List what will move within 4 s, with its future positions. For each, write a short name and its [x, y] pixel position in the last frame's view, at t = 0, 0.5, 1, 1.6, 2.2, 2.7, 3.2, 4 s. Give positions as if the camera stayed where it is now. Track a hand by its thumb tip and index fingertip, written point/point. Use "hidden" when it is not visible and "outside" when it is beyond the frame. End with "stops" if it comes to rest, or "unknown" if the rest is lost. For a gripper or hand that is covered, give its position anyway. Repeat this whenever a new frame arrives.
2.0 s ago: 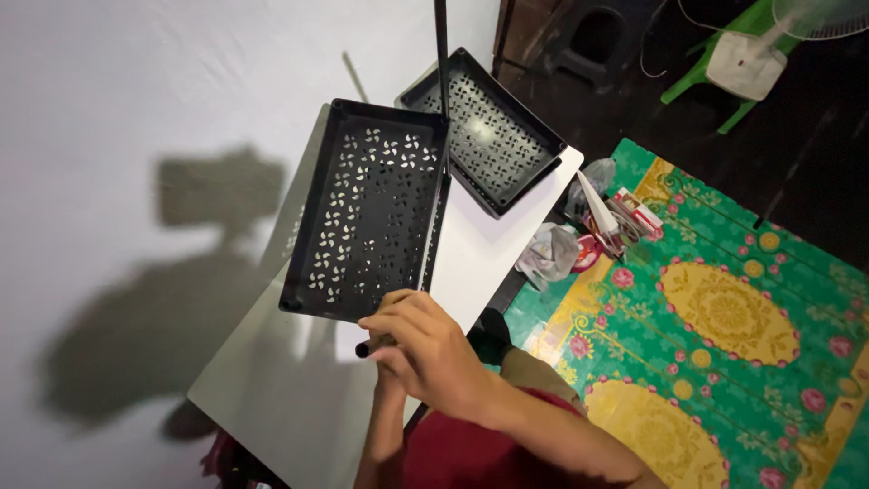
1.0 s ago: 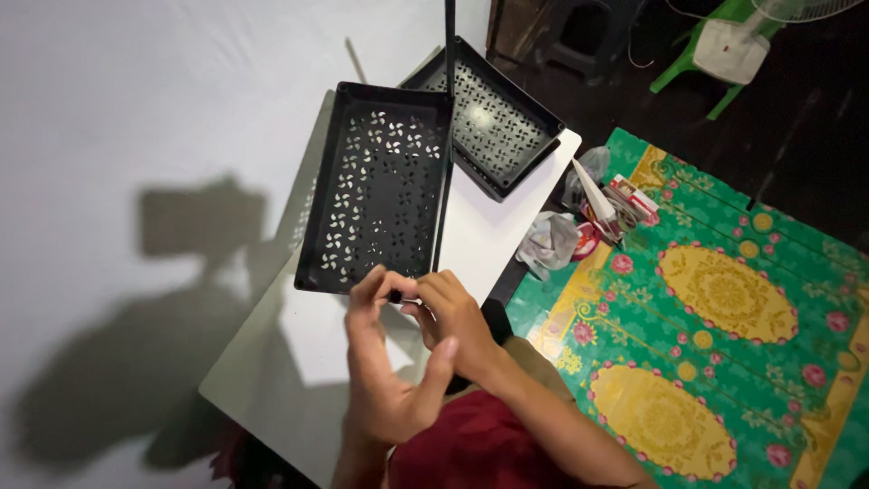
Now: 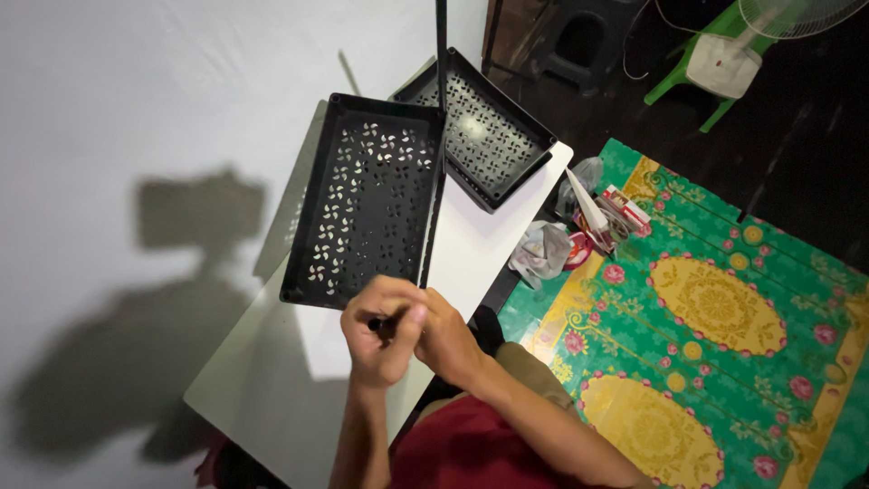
black rack pole: [386, 325] [393, 321] [389, 337] [382, 345] [389, 343] [393, 343] [400, 339] [384, 336]
left hand: [416, 309]/[417, 310] [434, 316]/[431, 312] [437, 317]/[435, 312] [427, 318]/[423, 306] [428, 311]/[421, 303] [432, 318]/[431, 308] [432, 316]/[426, 312] [423, 321]/[415, 310]
right hand: [406, 330]/[394, 311] [414, 331]/[402, 310] [418, 332]/[405, 313] [420, 324]/[404, 311] [415, 316]/[410, 311] [416, 335]/[403, 312] [414, 328]/[415, 310] [412, 327]/[412, 310]

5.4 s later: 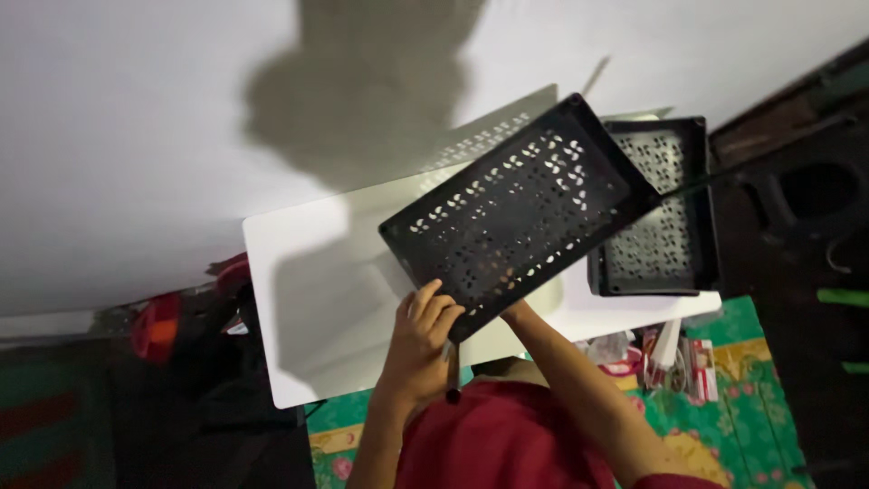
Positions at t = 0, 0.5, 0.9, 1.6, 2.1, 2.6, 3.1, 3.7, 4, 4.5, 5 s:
black perforated plastic tray rack: [519, 217] [516, 215] [486, 215] [473, 212] [495, 197] [482, 197] stops
black rack pole: [454, 371] [457, 369] [495, 379] [569, 361] [703, 231] [701, 226] [697, 224] [700, 232] stops
black rack pole: hidden hidden hidden [584, 377] [622, 408] [605, 379] [574, 365] [567, 382] [579, 380] [577, 368] [536, 393]
left hand: [463, 338]/[463, 307] [447, 345]/[464, 313] [472, 349]/[472, 326] [462, 341]/[458, 331] [518, 347]/[525, 319] [508, 338]/[516, 324] [506, 337]/[520, 328] stops
right hand: [461, 268]/[455, 256] [463, 266]/[459, 257] [473, 263]/[470, 257] [633, 365]/[617, 360] [715, 471]/[646, 424] [727, 435]/[628, 412] [645, 411]/[585, 389] [576, 391]/[553, 387] [606, 409]/[565, 388] [600, 393]/[565, 373] [525, 397]/[524, 380]

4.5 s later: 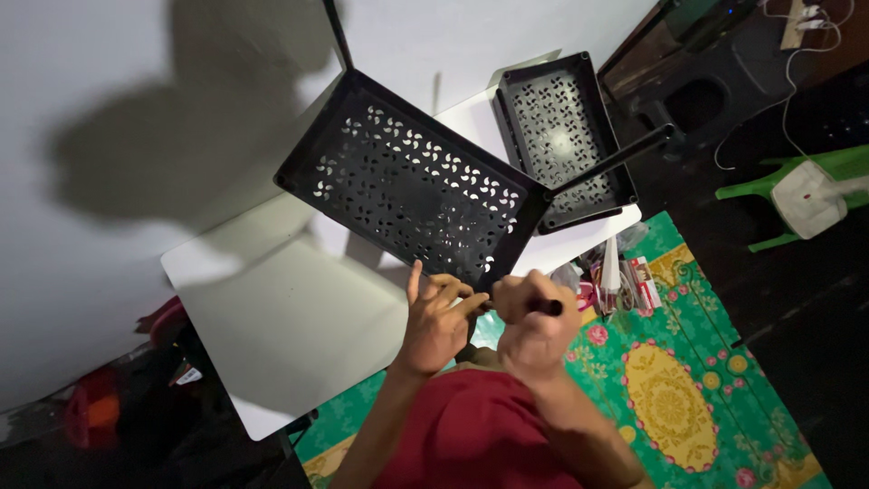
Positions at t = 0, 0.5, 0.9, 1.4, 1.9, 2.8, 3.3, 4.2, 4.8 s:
black rack pole: [611, 162] [609, 160] [624, 131] [591, 148] [591, 151] [593, 149] [604, 141] [603, 146] [594, 146]
black rack pole: [531, 306] [502, 340] [540, 309] [648, 314] [644, 308] [572, 285] [553, 296] [515, 311] [508, 302]
left hand: [472, 310]/[485, 297] [474, 310]/[483, 294] [488, 297]/[486, 281] [487, 297]/[479, 283] [480, 297]/[489, 286] [491, 294]/[491, 283] [484, 289]/[492, 281] [478, 297]/[484, 292] [472, 296]/[476, 294]
right hand: [553, 317]/[525, 316] [491, 344]/[490, 334] [529, 329]/[520, 315] [760, 316]/[691, 312] [735, 305]/[672, 308] [634, 297]/[582, 294] [580, 324]/[542, 311] [491, 284]/[486, 294] [475, 279]/[474, 300]

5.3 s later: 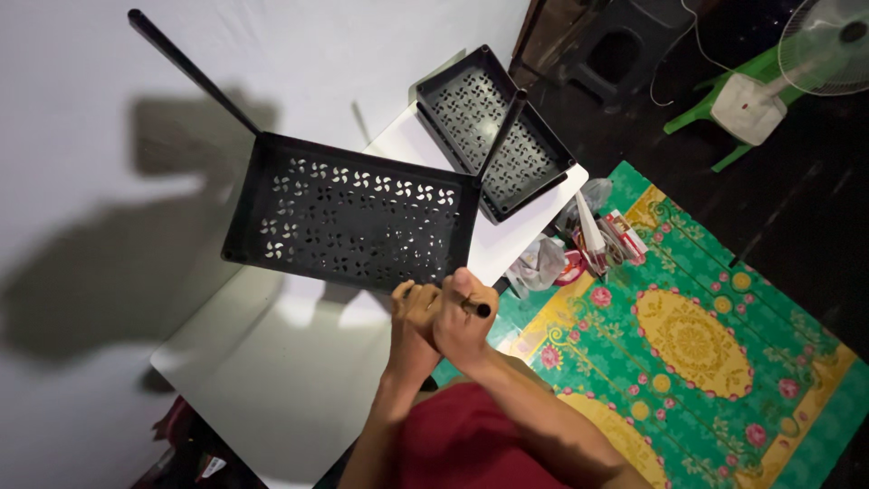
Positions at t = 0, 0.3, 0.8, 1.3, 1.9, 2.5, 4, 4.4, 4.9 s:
black perforated plastic tray rack: [353, 215] [354, 221] [351, 221] [350, 223] [351, 218] [377, 213] [353, 220] [336, 243] [340, 246]
black rack pole: [501, 134] [500, 137] [497, 133] [495, 133] [501, 142] [531, 156] [469, 101] [418, 97] [419, 99]
black rack pole: [470, 304] [469, 300] [471, 298] [470, 294] [465, 308] [472, 319] [475, 265] [464, 252] [486, 251]
left hand: [454, 311]/[450, 307] [452, 310]/[452, 304] [453, 310]/[448, 306] [451, 308]/[448, 305] [452, 307]/[452, 304] [458, 309]/[460, 308] [457, 293]/[458, 280] [456, 282]/[457, 274] [459, 274]/[455, 276]
right hand: [457, 271]/[458, 304] [433, 273]/[455, 299] [458, 263]/[456, 298] [447, 267]/[455, 296] [441, 309]/[451, 319] [447, 318]/[461, 323] [441, 260]/[463, 285] [438, 237]/[453, 264] [514, 249]/[485, 266]

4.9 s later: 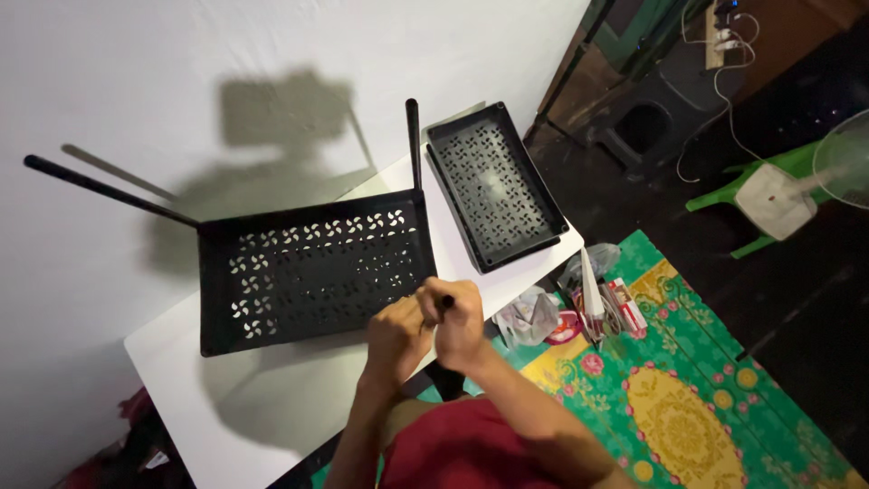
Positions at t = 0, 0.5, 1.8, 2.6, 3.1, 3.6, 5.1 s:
left hand: [429, 316]/[425, 318] [423, 312]/[423, 312] [433, 306]/[428, 300] [437, 305]/[430, 303] [439, 311]/[434, 303] [435, 310]/[440, 300] [447, 310]/[437, 302]
right hand: [465, 308]/[447, 316] [430, 312]/[420, 309] [435, 311]/[432, 300] [433, 306]/[432, 292] [429, 301]/[439, 288] [426, 305]/[436, 297] [441, 304]/[439, 272]

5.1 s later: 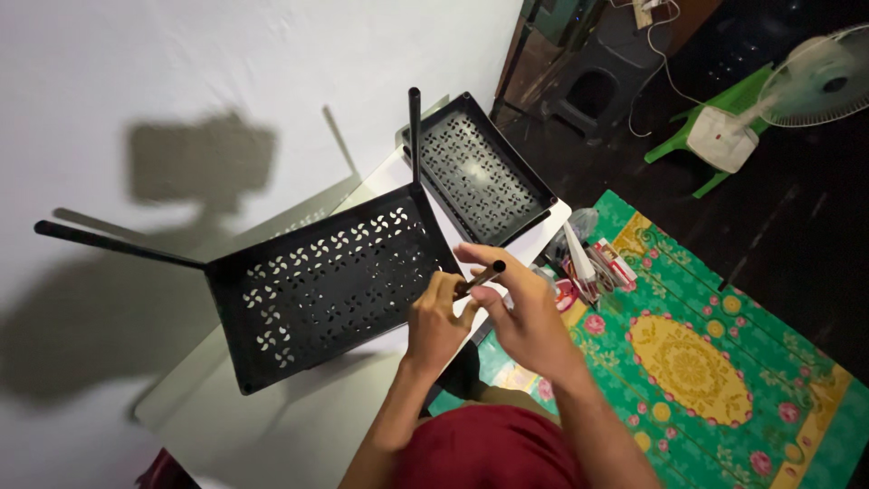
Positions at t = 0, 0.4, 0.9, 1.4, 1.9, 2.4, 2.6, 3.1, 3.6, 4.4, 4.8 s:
black rack pole: [479, 278] [482, 271] [478, 272] [475, 272] [479, 267] [477, 269] [473, 270] [478, 261] [479, 253] [474, 266] [469, 270]
left hand: [474, 292]/[463, 286] [467, 286]/[467, 283] [467, 282]/[459, 286] [474, 291]/[459, 283] [466, 288]/[467, 277] [458, 283]/[460, 280] [468, 287]/[457, 270] [461, 279]/[465, 273] [501, 275]/[486, 244] [487, 276]/[483, 266] [378, 326]/[367, 317]
right hand: [476, 285]/[468, 254] [470, 273]/[472, 263] [475, 281]/[469, 262] [478, 279]/[467, 259] [463, 269]/[477, 259] [456, 265]/[463, 257] [474, 274]/[470, 251] [459, 263]/[483, 259] [467, 234]/[474, 257] [455, 242]/[462, 276] [440, 256]/[458, 283]

